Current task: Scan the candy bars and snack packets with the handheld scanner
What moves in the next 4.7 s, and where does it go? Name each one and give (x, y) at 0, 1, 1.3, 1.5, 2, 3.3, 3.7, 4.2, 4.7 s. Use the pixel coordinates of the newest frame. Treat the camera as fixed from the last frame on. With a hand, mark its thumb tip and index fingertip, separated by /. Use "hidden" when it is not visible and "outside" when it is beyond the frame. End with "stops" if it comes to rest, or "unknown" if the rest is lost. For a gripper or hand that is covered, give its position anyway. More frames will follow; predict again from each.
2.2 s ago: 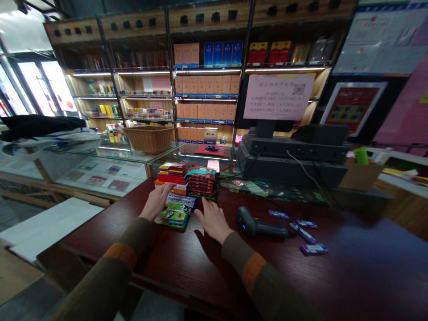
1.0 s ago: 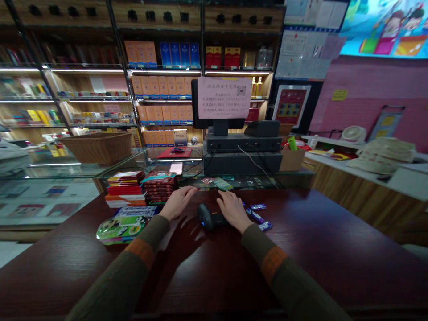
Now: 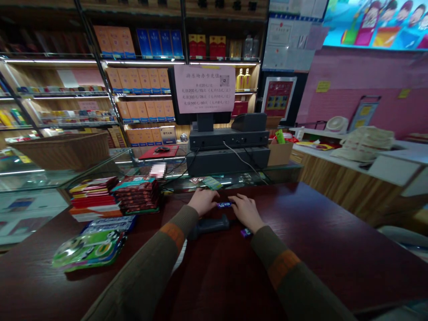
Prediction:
black handheld barcode scanner: (209, 226) (209, 226) (209, 226) (209, 226) (209, 226) (209, 226) (201, 226) (201, 219) (195, 223)
purple candy bar: (224, 205) (217, 203) (210, 199) (204, 197) (184, 199) (170, 205) (166, 204) stops
left hand: (217, 204)/(219, 199) (209, 202)/(213, 200) (202, 199)/(206, 198) (194, 195)/(199, 196) (177, 203)/(180, 198) (162, 208)/(164, 205) (159, 207)/(160, 204) stops
right hand: (234, 204)/(228, 198) (226, 203)/(221, 198) (219, 199)/(215, 195) (213, 197)/(210, 195) (194, 197)/(192, 195) (205, 205)/(201, 200) (203, 240)/(197, 215) (203, 229)/(199, 213) (199, 234)/(194, 217)

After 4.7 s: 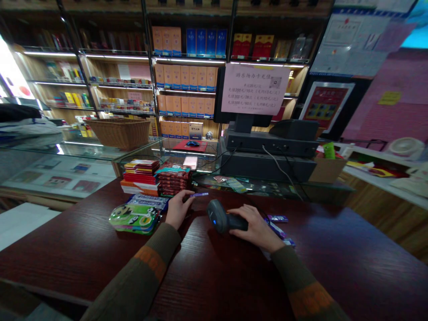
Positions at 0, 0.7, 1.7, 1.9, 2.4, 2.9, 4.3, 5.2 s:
purple candy bar: (200, 194) (199, 194) (203, 193) (204, 193) (205, 193) (202, 191) (179, 205) (179, 204)
left hand: (194, 196)/(194, 195) (194, 197)/(194, 195) (195, 196)/(196, 194) (196, 196)/(198, 194) (196, 195)/(198, 193) (188, 193)/(192, 190) (165, 208)/(172, 199) (165, 206)/(173, 196)
right hand: (230, 232)/(227, 214) (229, 233)/(226, 214) (232, 207)/(226, 201) (224, 205)/(219, 194) (216, 203)/(213, 190) (211, 201)/(209, 187) (186, 217)/(186, 201) (186, 213)/(186, 194)

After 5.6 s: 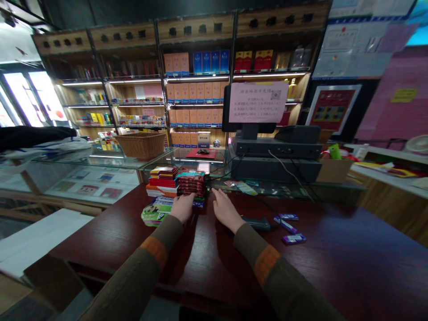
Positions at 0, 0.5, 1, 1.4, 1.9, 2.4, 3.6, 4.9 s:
purple candy bar: (288, 217) (288, 217) (288, 217) (288, 217) (293, 215) (295, 209) (240, 192) (220, 194)
left hand: (189, 203)/(196, 198) (208, 198)/(216, 197) (240, 195)/(244, 195) (267, 204)/(270, 203) (287, 215)/(284, 211) (284, 207)/(284, 208) (231, 191)/(235, 189) (213, 197)/(216, 195)
right hand: (216, 201)/(211, 189) (250, 204)/(243, 193) (286, 208)/(277, 199) (299, 216)/(290, 205) (298, 219)/(290, 206) (302, 213)/(297, 201) (246, 196)/(244, 191) (227, 193)/(225, 192)

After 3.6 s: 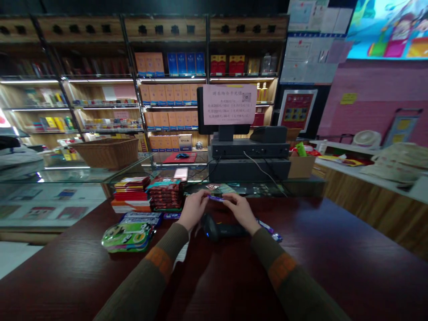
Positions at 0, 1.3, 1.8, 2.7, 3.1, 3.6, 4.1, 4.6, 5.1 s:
black handheld barcode scanner: (223, 229) (223, 229) (223, 229) (218, 226) (214, 224) (211, 224) (211, 225) (215, 229) (214, 239)
purple candy bar: (216, 198) (196, 203) (190, 202) stops
left hand: (207, 198)/(211, 196) (188, 207)/(191, 204) (183, 206)/(185, 202) stops
right hand: (223, 201)/(221, 196) (203, 201)/(202, 199) (228, 208)/(223, 206) (224, 235)/(219, 223) (222, 235)/(215, 217) (219, 237)/(215, 220) (220, 238)/(215, 217) (224, 243)/(218, 220) (218, 209)/(214, 204)

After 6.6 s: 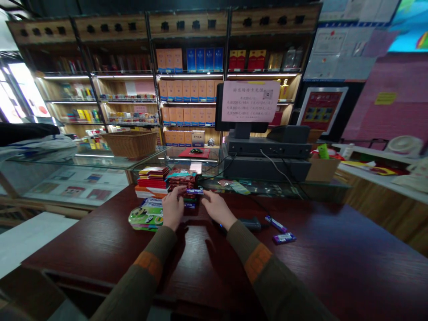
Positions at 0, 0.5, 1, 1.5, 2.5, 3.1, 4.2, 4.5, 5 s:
purple candy bar: (195, 192) (186, 205) (187, 210) stops
purple candy bar: (276, 224) (276, 224) (276, 224) (276, 224) (276, 224) (276, 224) (278, 223) (279, 218) (278, 208)
left hand: (180, 198)/(186, 188) (169, 208)/(179, 199) (174, 211)/(181, 203) (174, 210)/(179, 203) (180, 200)/(188, 196) (215, 194)/(217, 193) (268, 214)/(278, 209) (267, 214)/(275, 207) (268, 211)/(272, 200)
right hand: (203, 199)/(200, 192) (193, 212)/(190, 206) (193, 220)/(192, 211) (192, 222)/(190, 212) (203, 204)/(197, 195) (241, 202)/(236, 193) (276, 226)/(275, 208) (281, 222)/(279, 208) (281, 212)/(283, 201)

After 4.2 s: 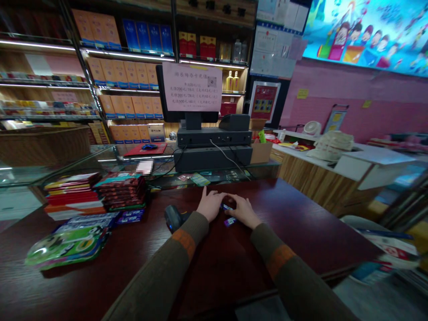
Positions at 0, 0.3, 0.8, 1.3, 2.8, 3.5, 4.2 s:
purple candy bar: (228, 209) (229, 204) (226, 195) (213, 192) (163, 195) stops
left hand: (218, 203)/(227, 196) (218, 203)/(226, 194) (218, 200)/(222, 188) (205, 194)/(208, 185) (154, 201)/(156, 195) stops
right hand: (227, 211)/(227, 195) (232, 206)/(230, 194) (230, 197)/(231, 187) (217, 193)/(218, 184) (182, 233)/(178, 207) (184, 228)/(181, 212) (185, 229)/(180, 210)

